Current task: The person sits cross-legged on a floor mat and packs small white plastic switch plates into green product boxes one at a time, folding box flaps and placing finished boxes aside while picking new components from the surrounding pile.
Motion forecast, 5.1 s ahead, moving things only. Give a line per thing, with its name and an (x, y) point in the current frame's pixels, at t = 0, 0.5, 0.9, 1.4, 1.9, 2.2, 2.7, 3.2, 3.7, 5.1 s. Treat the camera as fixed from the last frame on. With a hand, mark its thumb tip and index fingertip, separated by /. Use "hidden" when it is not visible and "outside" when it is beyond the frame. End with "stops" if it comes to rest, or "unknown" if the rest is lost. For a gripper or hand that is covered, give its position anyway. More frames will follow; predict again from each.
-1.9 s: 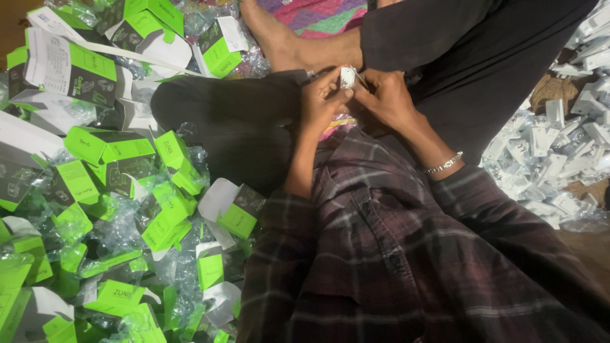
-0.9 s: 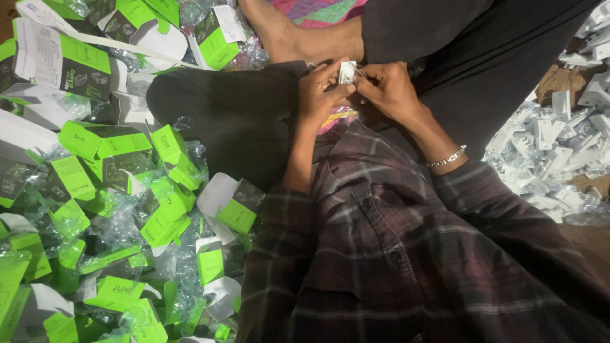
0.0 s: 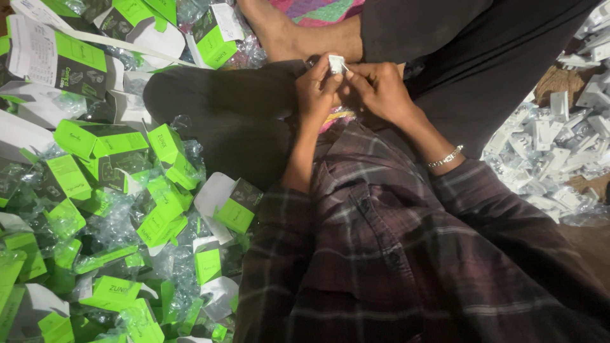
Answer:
thin yellow-handled screwdriver: (351, 72) (355, 67) (358, 71) (357, 72) (357, 73) (361, 50) (348, 71) (347, 73) hidden hidden
left hand: (338, 75)/(337, 55) (336, 68)/(329, 49) (345, 75)/(338, 52) (346, 80)/(338, 55) (344, 80)/(337, 56) (331, 67)/(326, 47) (335, 70)/(329, 50) (338, 71)/(329, 50) (342, 74)/(336, 53) (333, 64)/(329, 44)
right hand: (350, 76)/(344, 75) (353, 69)/(354, 59) (350, 72)/(352, 65) (348, 72)/(352, 67) (349, 73)/(353, 70) (363, 58)/(354, 48) (351, 72)/(342, 62) (354, 77)/(350, 68) (351, 74)/(352, 67) (348, 73)/(349, 66)

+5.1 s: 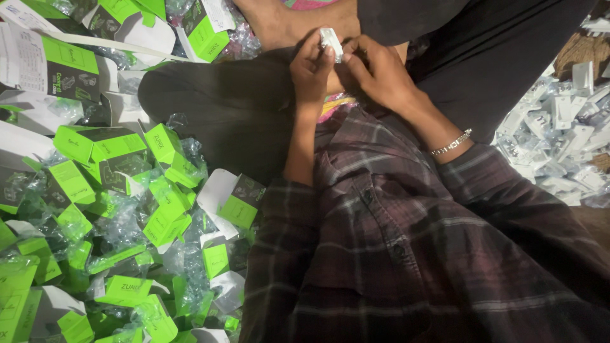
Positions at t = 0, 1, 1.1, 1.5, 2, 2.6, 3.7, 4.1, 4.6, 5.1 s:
small white switch module: (331, 44) (338, 51) (338, 51) (339, 51) (341, 50) (338, 66) (336, 61) (332, 50) (327, 42) (334, 56)
left hand: (333, 47)/(327, 26) (339, 53)/(335, 32) (340, 53)/(335, 32) (340, 55)/(337, 36) (338, 55)/(342, 37) (338, 44)/(339, 43) (330, 42)/(336, 43) (315, 42)/(326, 33) (306, 40)/(313, 22) (322, 40)/(327, 32)
right hand: (348, 56)/(349, 49) (349, 59)/(349, 52) (349, 58)/(349, 51) (351, 57)/(353, 51) (354, 50)/(354, 46) (341, 60)/(350, 57) (340, 47)/(336, 43) (358, 20)/(353, 27) (333, 52)/(333, 43) (343, 44)/(341, 43)

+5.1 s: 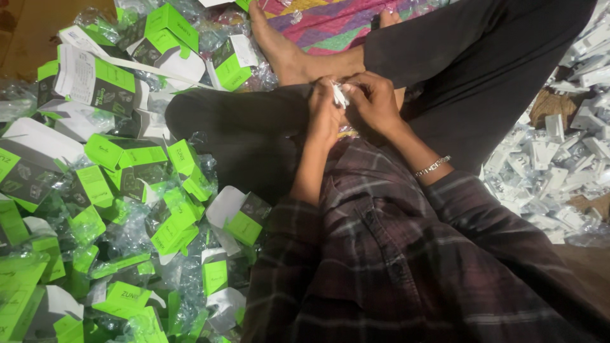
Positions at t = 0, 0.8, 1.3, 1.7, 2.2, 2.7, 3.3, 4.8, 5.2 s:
small white switch module: (339, 95) (340, 94) (340, 97) (339, 98) (328, 87) (385, 1) hidden hidden hidden
thin yellow-handled screwdriver: hidden hidden hidden hidden hidden (381, 90) hidden (392, 73) (355, 104)
left hand: (329, 81)/(334, 75) (334, 83)/(334, 75) (343, 79)/(344, 74) (332, 72)/(335, 68) (314, 71)/(323, 63) (312, 68)/(329, 67) (191, 127)/(179, 127) (330, 68)/(342, 65) (331, 73)/(346, 73)
right hand: (349, 86)/(347, 85) (346, 91)/(354, 86) (429, 197)/(419, 199) (337, 70)/(344, 70) (329, 101)/(330, 65) (393, 43)/(381, 34) (362, 141)/(361, 132) (385, 87)/(385, 75) (362, 116)/(356, 105)

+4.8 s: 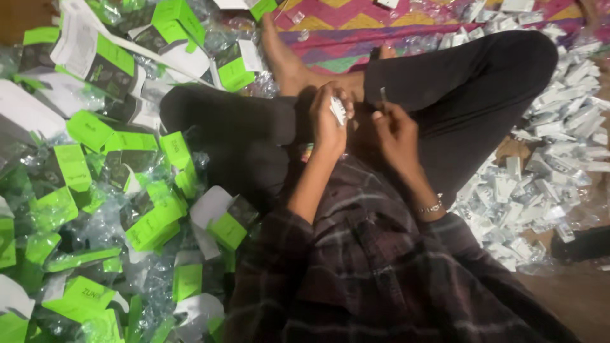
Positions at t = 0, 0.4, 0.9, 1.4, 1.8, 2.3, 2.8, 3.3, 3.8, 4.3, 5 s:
small white switch module: (337, 111) (337, 121) (334, 121) (332, 125) (322, 112) (330, 126) (327, 125) (327, 125) (324, 125) (309, 124) (317, 126)
thin yellow-handled screwdriver: (384, 101) (346, 124) (344, 123) (343, 127) (342, 128) (340, 129) (339, 128) (338, 129) (336, 131) (322, 128) (333, 127)
left hand: (326, 88)/(337, 87) (326, 93)/(340, 95) (327, 98)/(335, 97) (327, 106)/(333, 96) (318, 93)/(321, 84) (325, 107)/(333, 96) (319, 103)/(327, 95) (321, 106)/(327, 95) (319, 106)/(325, 98) (297, 102)/(303, 98) (309, 105)/(315, 98)
right hand: (377, 112)/(378, 101) (352, 136)/(346, 126) (349, 136)/(339, 117) (350, 141)/(336, 123) (354, 138)/(343, 118) (342, 135)/(338, 125) (343, 135)/(337, 124) (343, 136)/(338, 126) (345, 140)/(344, 136) (332, 147)/(330, 138) (324, 133)/(324, 122)

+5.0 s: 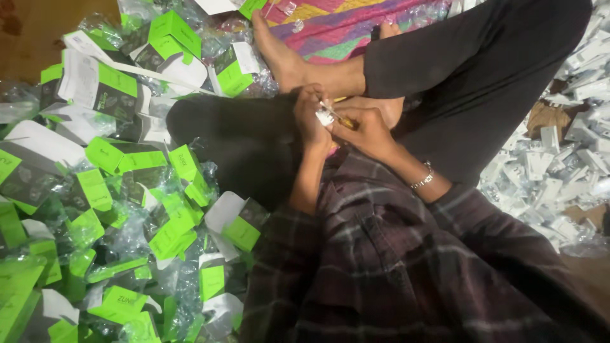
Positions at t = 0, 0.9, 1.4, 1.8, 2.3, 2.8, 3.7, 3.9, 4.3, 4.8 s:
small white switch module: (325, 117) (331, 96) (335, 99) (330, 95) (331, 98) (319, 87) (329, 89) (335, 90) (331, 91) (329, 92)
thin yellow-handled screwdriver: (339, 117) (351, 94) (358, 81) (346, 82) (365, 78) (360, 83) (349, 94) (359, 90) (357, 90) hidden
left hand: (314, 96)/(319, 88) (340, 96)/(338, 94) (332, 97)/(330, 83) (327, 94)/(328, 82) (320, 91)/(326, 79) (315, 89)/(307, 72) (316, 89)/(317, 76) (321, 91)/(323, 80) (319, 90)/(322, 80) (335, 95)/(326, 75)
right hand: (331, 125)/(330, 113) (340, 106)/(347, 102) (353, 87)/(354, 89) (340, 91)/(341, 88) (352, 79)/(350, 89) (333, 114)/(333, 114) (351, 97)/(347, 90) (345, 91)/(344, 102) (344, 95)/(339, 101) (345, 100)/(346, 96)

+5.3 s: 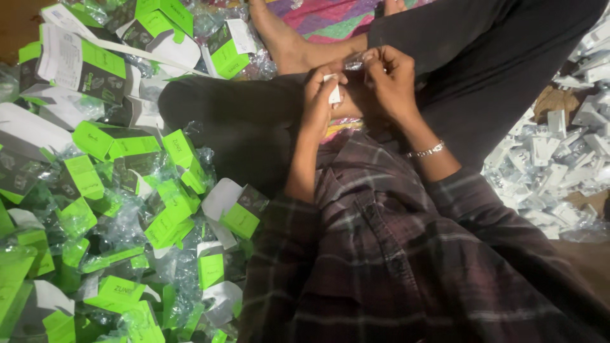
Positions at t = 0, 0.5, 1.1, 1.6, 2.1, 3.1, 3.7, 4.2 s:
small white switch module: (333, 90) (331, 84) (344, 85) (333, 82) (347, 80) hidden hidden hidden
thin yellow-handled screwdriver: hidden hidden hidden hidden (340, 33) hidden (342, 68) hidden
left hand: (335, 80)/(338, 69) (319, 71)/(335, 53) (343, 78)/(346, 64) (330, 71)/(335, 67) (345, 70)/(348, 66) (326, 65)/(326, 58) (334, 72)/(333, 63) (53, 212)/(37, 205)
right hand: (372, 55)/(367, 62) (342, 84)/(341, 88) (352, 78)/(354, 75) (375, 132)/(369, 130) outside outside (341, 67)/(332, 66) (551, 48)/(544, 48)

